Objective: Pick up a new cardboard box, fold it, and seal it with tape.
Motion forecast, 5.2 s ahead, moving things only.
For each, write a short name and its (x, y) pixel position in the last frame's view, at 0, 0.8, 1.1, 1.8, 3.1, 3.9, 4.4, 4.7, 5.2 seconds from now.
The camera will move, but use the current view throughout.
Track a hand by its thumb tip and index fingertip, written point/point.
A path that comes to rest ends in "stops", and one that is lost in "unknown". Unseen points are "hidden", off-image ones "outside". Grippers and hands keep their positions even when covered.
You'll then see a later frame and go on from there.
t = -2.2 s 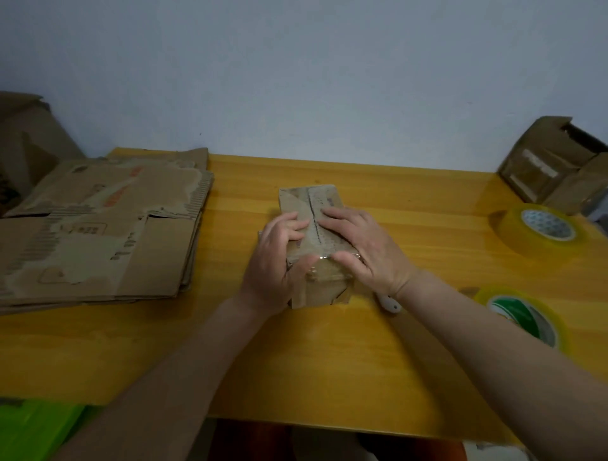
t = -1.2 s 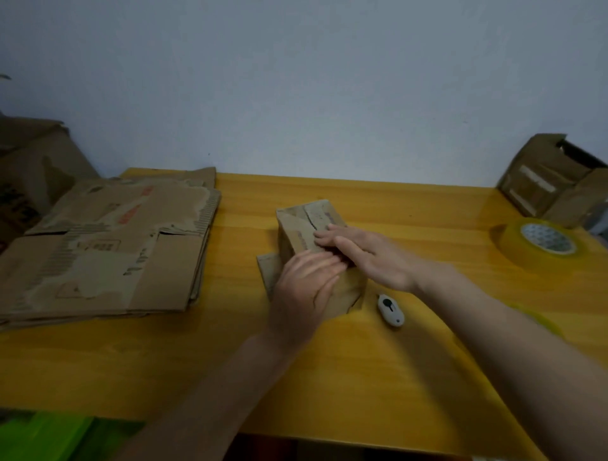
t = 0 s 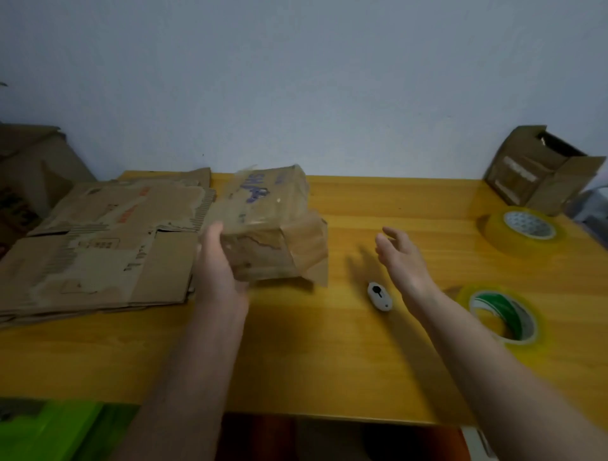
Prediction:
small brown cardboard box: (271, 228) (307, 254) (307, 250) (315, 277) (468, 166) (482, 174) stops
left hand: (223, 223)/(231, 221) (324, 243)/(293, 202) (276, 223)/(274, 231) (276, 235)/(233, 196) (473, 147)/(475, 154) (473, 192)/(465, 184) (313, 240)/(301, 226) (192, 294)/(155, 253) (154, 301)/(129, 274)
right hand: (377, 230)/(381, 224) (332, 266)/(331, 233) (356, 253)/(348, 182) (340, 208)/(352, 221) (518, 154)/(516, 138) (544, 186)/(539, 187) (401, 212)/(380, 202) (275, 273)/(249, 249) (176, 285)/(182, 284)

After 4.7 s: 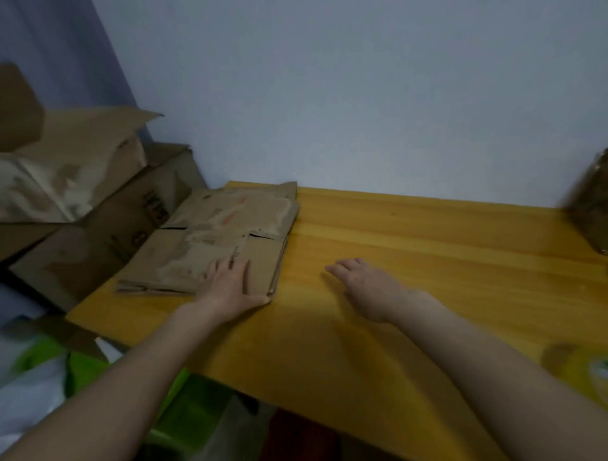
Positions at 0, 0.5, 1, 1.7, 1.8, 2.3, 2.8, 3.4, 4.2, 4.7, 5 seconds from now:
larger cardboard box with red print: (217, 238) (216, 240) (211, 233) (406, 211) (415, 218) (458, 234) (440, 245) (409, 220) (416, 237) (463, 230) (455, 229)
small white box cutter: (463, 336) (463, 336) (463, 336) (497, 333) (524, 327) (540, 328) stops
left hand: (271, 296)/(246, 254) (240, 296)/(225, 269) (228, 253)/(228, 225) (376, 178)/(388, 184) (390, 178)/(403, 185) (466, 136)/(481, 174) (482, 163)/(479, 191) (359, 153)/(354, 172) (340, 170)/(356, 191) (398, 198)/(397, 215) (398, 197)/(398, 203)
right hand: (348, 289)/(325, 262) (259, 285)/(264, 285) (276, 245)/(274, 257) (434, 344)/(455, 320) (469, 334)/(486, 312) (517, 116)/(466, 150) (479, 170)/(467, 170) (517, 172)/(501, 136) (554, 163)/(595, 117) (544, 211)/(555, 209) (536, 208)/(539, 207)

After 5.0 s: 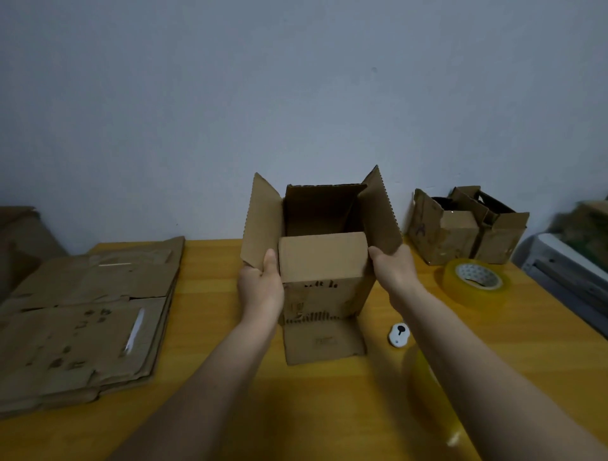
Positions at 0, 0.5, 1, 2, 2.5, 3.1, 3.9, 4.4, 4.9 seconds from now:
larger cardboard box with red print: (323, 268) (310, 271) (302, 292) (307, 314) (309, 315) (310, 315) (311, 314) (301, 331) (298, 334)
left hand: (268, 249)/(270, 254) (252, 245)/(247, 251) (230, 265)/(164, 259) (277, 285)/(249, 238) (299, 301)/(273, 257) (259, 264)/(197, 222) (314, 312)/(294, 265) (321, 370)/(331, 309) (357, 347)/(312, 275)
right hand: (372, 243)/(376, 242) (349, 236)/(343, 247) (362, 248)/(407, 239) (332, 278)/(339, 257) (305, 264)/(318, 200) (300, 278)/(312, 258) (310, 271)/(309, 276) (328, 262)/(334, 285) (333, 249)/(330, 252)

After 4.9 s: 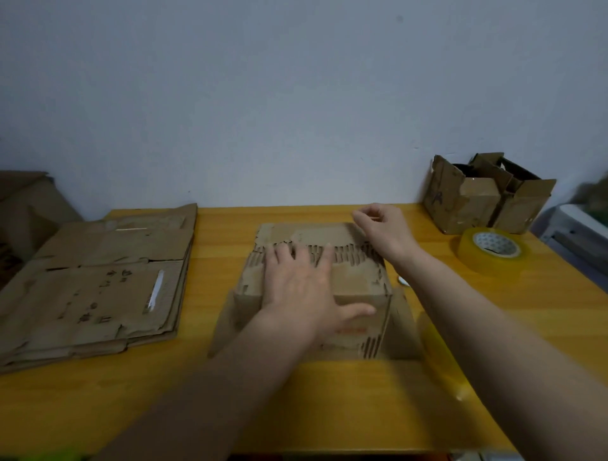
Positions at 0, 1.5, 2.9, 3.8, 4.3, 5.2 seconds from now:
larger cardboard box with red print: (315, 295) (330, 288) (324, 283) stops
yellowish tape roll with green core: (445, 352) (456, 222) (349, 198) (343, 199) (342, 201) (331, 200)
left hand: (377, 305)/(331, 237) (372, 263)/(360, 215) (301, 225)/(305, 224) (292, 231)/(296, 230) (265, 232)/(270, 231) (238, 235)/(240, 238)
right hand: (352, 212)/(349, 215) (443, 251)/(445, 239) (355, 203)/(363, 190) (359, 196)/(368, 186) (368, 199)/(371, 177) (361, 198)/(361, 179)

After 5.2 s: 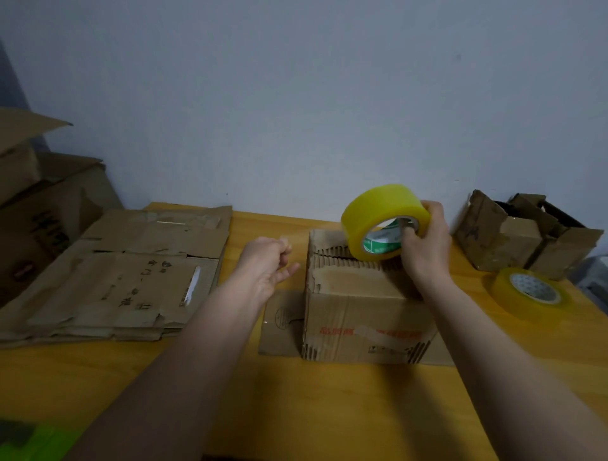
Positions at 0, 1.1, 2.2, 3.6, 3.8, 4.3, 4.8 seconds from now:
larger cardboard box with red print: (369, 299) (367, 302) (383, 301) (379, 296) (353, 285) (371, 278) (373, 278)
yellowish tape roll with green core: (385, 223) (376, 225) (417, 225) (462, 279) (440, 299) (385, 316) (384, 356)
left hand: (284, 244)/(288, 247) (376, 293)/(324, 231) (390, 314)/(335, 237) (384, 305)/(361, 239) (400, 324)/(380, 248) (350, 269)/(383, 248) (382, 277)/(377, 242)
right hand: (411, 224)/(412, 206) (391, 226)/(398, 208) (442, 227)/(442, 199) (491, 284)/(484, 243) (450, 300)/(450, 258) (387, 323)/(376, 322) (383, 338)/(385, 362)

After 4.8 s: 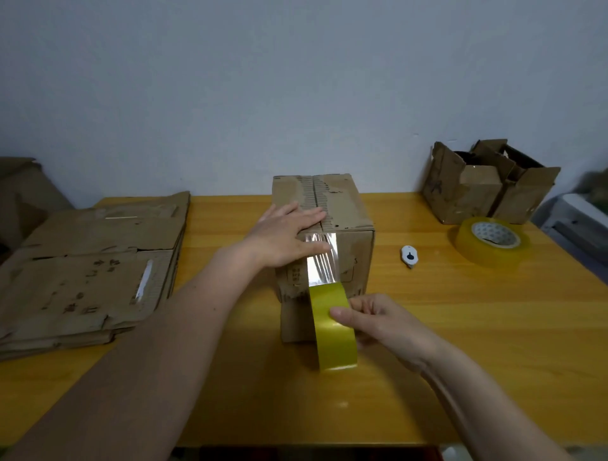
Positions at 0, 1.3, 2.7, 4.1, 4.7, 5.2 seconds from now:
yellowish tape roll with green core: (333, 325) (333, 319) (333, 317) (332, 321) (325, 327) (215, 285)
small white box cutter: (409, 255) (428, 290) (337, 239) (395, 300) stops
left hand: (331, 245)/(327, 209) (336, 275)/(327, 206) (320, 261)/(319, 266) (323, 259)/(323, 269) (311, 269)/(312, 280) (215, 231)/(213, 237)
right hand: (325, 309)/(340, 330) (413, 285)/(405, 277) (338, 245)/(335, 237) (396, 278)/(403, 261) (319, 238)/(311, 206) (323, 249)/(310, 217)

